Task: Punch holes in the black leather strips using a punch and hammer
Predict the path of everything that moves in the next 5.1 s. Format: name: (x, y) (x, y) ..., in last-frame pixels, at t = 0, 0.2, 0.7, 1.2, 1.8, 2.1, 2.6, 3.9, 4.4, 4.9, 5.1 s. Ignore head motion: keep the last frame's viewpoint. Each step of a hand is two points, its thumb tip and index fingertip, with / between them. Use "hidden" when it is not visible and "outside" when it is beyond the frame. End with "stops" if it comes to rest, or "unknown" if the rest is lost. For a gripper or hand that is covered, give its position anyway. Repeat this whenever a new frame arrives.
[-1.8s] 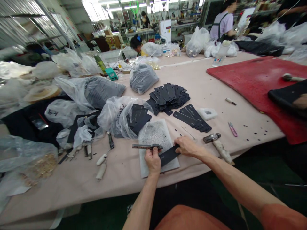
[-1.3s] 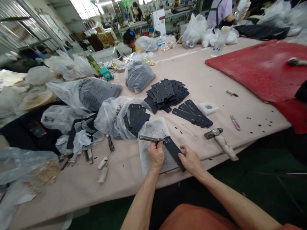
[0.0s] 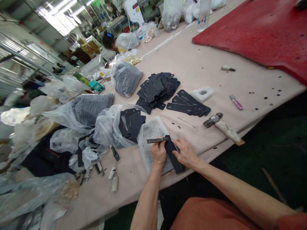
metal hole punch: (156, 141) (157, 141) (156, 138) (159, 139) (162, 136) stops
hammer with white wrapped handle: (224, 128) (224, 128) (224, 128) (224, 128) (224, 128) (224, 128) (224, 129) (172, 130) (163, 118) (185, 125) (201, 127)
right hand: (175, 152)/(171, 141) (175, 151)/(171, 141) (175, 151)/(171, 141) (175, 151)/(171, 141) (175, 152)/(171, 141) (175, 151)/(171, 141) (204, 135)/(207, 126) (175, 141)/(159, 124) (169, 138)/(149, 117) (191, 137)/(182, 122) (201, 134)/(200, 122)

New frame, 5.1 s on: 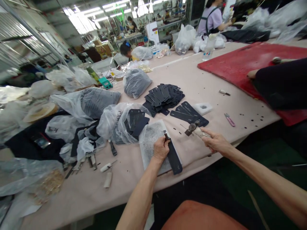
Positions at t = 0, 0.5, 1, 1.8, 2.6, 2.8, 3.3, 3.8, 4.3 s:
metal hole punch: (166, 137) (163, 137) (154, 137) (152, 140) (160, 143) (161, 144) (163, 144) (163, 145) (160, 146)
hammer with white wrapped handle: (201, 134) (197, 143) stops
black leather strip: (174, 157) (173, 157) (172, 156) (177, 156) (178, 168) (176, 170) (175, 168) (172, 169) (171, 170)
left hand: (167, 141)/(167, 142) (166, 140)/(167, 140) (161, 139)/(160, 142) (161, 142)/(160, 140) (169, 147)/(169, 147) (171, 148)/(169, 149) (171, 147)/(169, 149) (171, 147)/(168, 149) (168, 149)/(166, 150)
right hand: (201, 138)/(200, 129) (177, 150)/(178, 143) (172, 153)/(173, 143) (176, 152)/(178, 151) (180, 153)/(175, 149) (180, 154)/(176, 150) (180, 154)/(175, 149) (179, 154)/(177, 152) (176, 155)/(175, 154)

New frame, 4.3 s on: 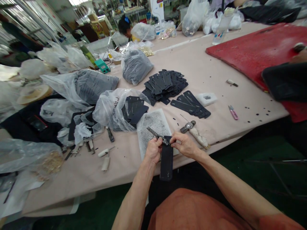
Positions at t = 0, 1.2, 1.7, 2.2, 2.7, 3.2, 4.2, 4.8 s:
metal hole punch: (157, 135) (151, 124) (151, 123) (154, 128) (157, 134) (154, 135) (157, 136) (162, 135)
black leather strip: (167, 158) (167, 139) (166, 137) (165, 131) (163, 130) stops
left hand: (165, 138)/(162, 140) (159, 126)/(157, 127) (158, 123)/(157, 125) unknown
right hand: (173, 145)/(172, 144) (223, 160)/(220, 155) (175, 143)/(175, 142) (172, 138)/(172, 136) (172, 142)/(172, 137) (172, 141)/(170, 135) stops

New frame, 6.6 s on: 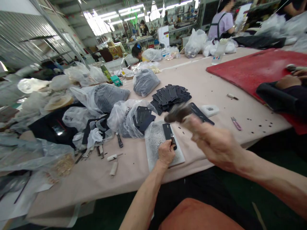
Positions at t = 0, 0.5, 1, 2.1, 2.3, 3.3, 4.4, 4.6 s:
metal hole punch: (174, 142) (174, 144) (171, 140) (159, 142) stops
hammer with white wrapped handle: (193, 124) (190, 139) (204, 140) stops
black leather strip: (169, 135) (169, 135) (169, 135) (173, 139) (175, 131) hidden hidden hidden
black leather strip: (187, 117) (187, 117) (187, 117) (187, 117) (187, 117) (187, 115) (175, 147) (175, 148)
left hand: (171, 146)/(173, 145) (171, 146)/(173, 146) (171, 145)/(172, 146) (166, 144)/(165, 146) stops
right hand: (200, 136)/(195, 113) (201, 145)/(186, 130) (204, 143)/(203, 137) (184, 150)/(184, 148) (185, 141)/(185, 138) (195, 117)/(194, 116) (173, 135)/(168, 129) (174, 132)/(174, 127)

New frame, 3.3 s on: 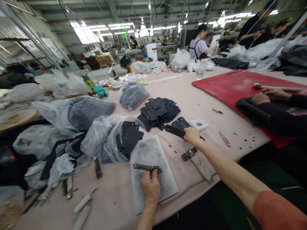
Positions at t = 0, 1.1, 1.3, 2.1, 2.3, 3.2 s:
metal hole punch: (147, 168) (144, 171) (146, 171) (155, 159) (155, 160) (158, 157)
black leather strip: (178, 132) (168, 175) (167, 176) (170, 180) stops
left hand: (155, 170)/(155, 172) (153, 172)/(154, 175) (154, 173)/(154, 175) (161, 163)/(161, 162) (161, 161)/(162, 160) (162, 160)/(163, 159)
right hand: (187, 135)/(185, 133) (164, 159)/(158, 152) (165, 156)/(165, 148) (173, 177)/(169, 166) stops

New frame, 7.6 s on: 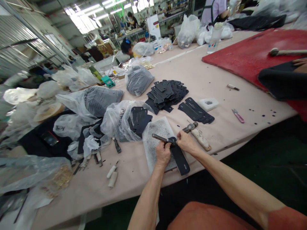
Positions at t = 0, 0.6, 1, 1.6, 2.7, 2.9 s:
metal hole punch: (162, 139) (166, 141) (169, 140) stops
left hand: (169, 143)/(170, 144) (172, 144)/(174, 144) (174, 145)/(176, 145) stops
right hand: (180, 142)/(178, 138) (182, 145)/(182, 142) (186, 146)/(180, 138) (184, 145)/(183, 145) (194, 167)/(193, 168) (187, 167)/(189, 167)

